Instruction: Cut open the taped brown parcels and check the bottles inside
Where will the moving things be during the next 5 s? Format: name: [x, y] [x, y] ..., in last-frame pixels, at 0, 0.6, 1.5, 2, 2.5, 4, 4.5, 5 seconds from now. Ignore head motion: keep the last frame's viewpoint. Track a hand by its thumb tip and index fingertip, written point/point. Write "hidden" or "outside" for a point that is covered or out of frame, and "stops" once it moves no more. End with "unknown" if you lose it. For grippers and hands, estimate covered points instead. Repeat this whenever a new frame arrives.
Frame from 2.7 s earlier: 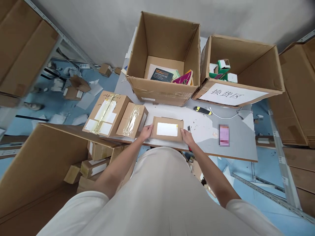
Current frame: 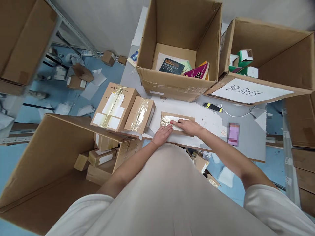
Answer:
small flat taped brown parcel: [177, 123] [177, 124] [176, 124] [178, 124] [177, 123] [181, 116] [179, 121] [177, 120]
red and black utility knife: [180, 122] [181, 123] [208, 132] [202, 134] [202, 131] [207, 136] [192, 124] [189, 139]
left hand: [169, 134]/[174, 130] [169, 134]/[174, 130] [169, 133]/[173, 129] [177, 135]/[176, 114] [177, 133]/[175, 113] [182, 128]/[169, 109] [170, 132]/[167, 121] [174, 110]/[174, 102]
right hand: [183, 126]/[171, 122] [182, 127]/[172, 122] [217, 137]/[203, 129] [204, 138]/[203, 129] [203, 136]/[201, 126] [206, 138]/[204, 134] [192, 124]/[191, 123] [191, 137]/[189, 136]

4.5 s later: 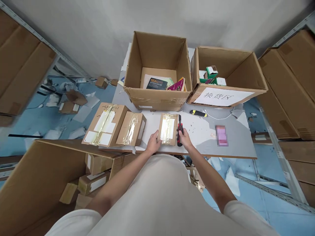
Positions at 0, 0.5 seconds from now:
red and black utility knife: [180, 130] [178, 145]
left hand: [161, 140]/[157, 131] [163, 119]/[162, 113]
right hand: [180, 130]/[179, 129] [179, 142]/[179, 142]

